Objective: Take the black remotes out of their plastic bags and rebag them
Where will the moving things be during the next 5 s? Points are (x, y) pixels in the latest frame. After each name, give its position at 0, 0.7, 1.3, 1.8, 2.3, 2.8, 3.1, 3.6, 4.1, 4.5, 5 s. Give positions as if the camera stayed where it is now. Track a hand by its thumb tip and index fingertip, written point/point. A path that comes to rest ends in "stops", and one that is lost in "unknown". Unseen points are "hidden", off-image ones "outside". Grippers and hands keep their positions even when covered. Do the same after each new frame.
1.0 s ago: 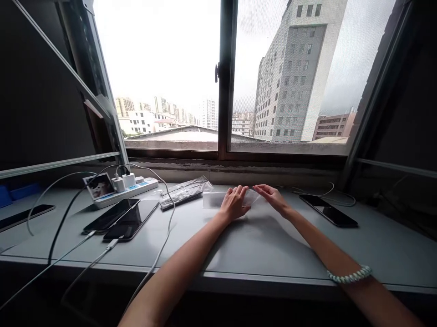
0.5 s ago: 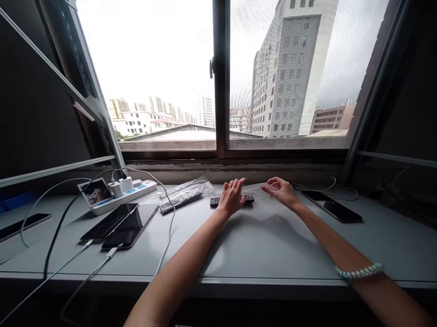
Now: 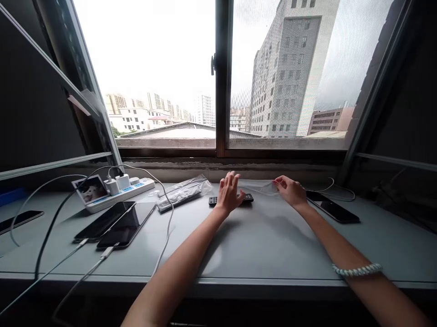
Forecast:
clear plastic bag: (257, 188) (272, 197) (274, 198) (274, 198) hidden hidden hidden hidden hidden hidden hidden
black remote control: (179, 201) (179, 201) (182, 200) (213, 187) (232, 196) (232, 198) (235, 197) (230, 191) (231, 197) (225, 192) (232, 196)
clear plastic bag: (184, 197) (184, 197) (186, 197) (221, 182) (243, 197) (238, 199) (240, 197) (240, 190) (238, 196) (234, 191) (240, 194)
left hand: (241, 191)/(241, 178) (221, 183)/(217, 181) (204, 192)/(201, 187) (231, 181)/(229, 172) (258, 206)/(258, 191) (261, 212)/(257, 195) (256, 210)/(253, 192) (249, 196)/(242, 182) (245, 203)/(240, 192) (240, 197)/(236, 187) (249, 199)/(243, 189)
right hand: (274, 181)/(275, 184) (269, 202)/(268, 201) (271, 202)/(271, 201) (267, 192)/(266, 192) (264, 183)/(260, 190) (255, 203)/(253, 195) (258, 193)/(256, 189) (268, 184)/(271, 182) (262, 194)/(262, 194) (263, 186)/(254, 189) (258, 190)/(257, 196)

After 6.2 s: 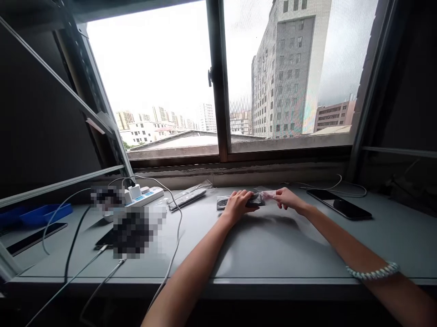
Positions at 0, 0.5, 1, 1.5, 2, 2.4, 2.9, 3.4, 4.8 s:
black remote control: (239, 201) (240, 194) (264, 184) (251, 197) (243, 202) stops
clear plastic bag: (247, 199) (246, 194) (236, 187) (226, 180) (228, 183) (229, 182) (251, 194) (253, 192) (282, 188)
left hand: (257, 209)/(252, 197) (246, 201)/(247, 190) (229, 189)/(231, 186) (220, 186)/(220, 188) (221, 190)/(221, 191) (225, 186)/(221, 184) (251, 200)/(246, 190) (241, 199)/(240, 191) (238, 194)/(236, 189)
right hand: (263, 196)/(269, 205) (262, 192)/(264, 197) (287, 175)/(283, 178) (270, 187)/(269, 190) (260, 200)/(258, 196) (259, 205)/(258, 198) (279, 177)/(267, 185) (268, 186)/(270, 183) (288, 183)/(287, 185)

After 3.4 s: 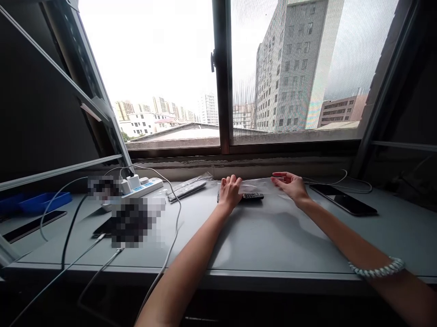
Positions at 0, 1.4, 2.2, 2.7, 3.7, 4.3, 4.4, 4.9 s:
clear plastic bag: (254, 185) (285, 181) (283, 190) (281, 191) (278, 191) stops
left hand: (241, 191)/(241, 184) (238, 187)/(237, 181) (251, 191)/(251, 191) (253, 191)/(250, 192) (251, 193)/(248, 193) (225, 183)/(226, 186) (218, 183)/(217, 185) (215, 186)/(217, 189)
right hand: (270, 179)/(272, 176) (291, 177)/(289, 178) (280, 180)/(283, 184) (283, 184)/(281, 187) (278, 194)/(277, 195) (274, 185)/(275, 190) stops

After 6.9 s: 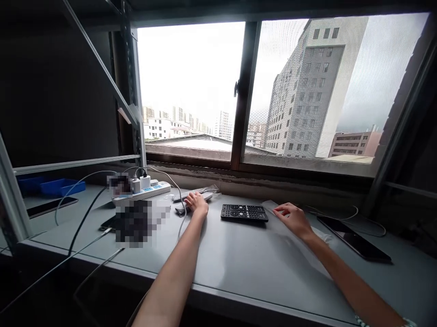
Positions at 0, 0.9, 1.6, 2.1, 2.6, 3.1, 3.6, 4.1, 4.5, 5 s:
black remote control: (193, 205) (238, 202) (238, 203) (241, 204) (243, 200) (246, 198) (239, 203) (241, 203) (243, 204) (245, 207)
clear plastic bag: (198, 201) (250, 200) (248, 201) (249, 203) (252, 200) (253, 200) (248, 202) (252, 202) (253, 205) (253, 207)
left hand: (203, 201)/(199, 197) (248, 207)/(247, 195) (250, 209)/(250, 196) (254, 211)/(253, 199) (254, 208)/(255, 194) (255, 206)/(260, 193) (251, 209)/(253, 196) (253, 210)/(256, 197) (255, 211)/(260, 197) (258, 214)/(262, 200)
right hand: (274, 210)/(274, 215) (284, 202)/(285, 207) (282, 206)/(281, 204) (280, 209)/(273, 208) (279, 207)/(272, 206) (273, 203)/(272, 205) (279, 205)/(272, 208) (278, 204)/(274, 207) (277, 209)/(275, 210) (276, 211)/(274, 212)

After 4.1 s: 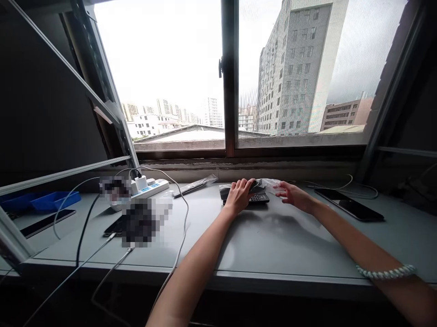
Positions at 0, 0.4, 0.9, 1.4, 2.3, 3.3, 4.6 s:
black remote control: (241, 189) (243, 188) (247, 191) (247, 188) hidden (266, 198) (249, 205)
clear plastic bag: (251, 186) (253, 188) (254, 190) (255, 188) (232, 178) (229, 175) (225, 163)
left hand: (253, 193)/(254, 180) (255, 194)/(258, 180) (258, 197)/(260, 182) (255, 194)/(257, 182) (229, 183)/(224, 178) (228, 181)/(221, 175) (223, 171)/(221, 171)

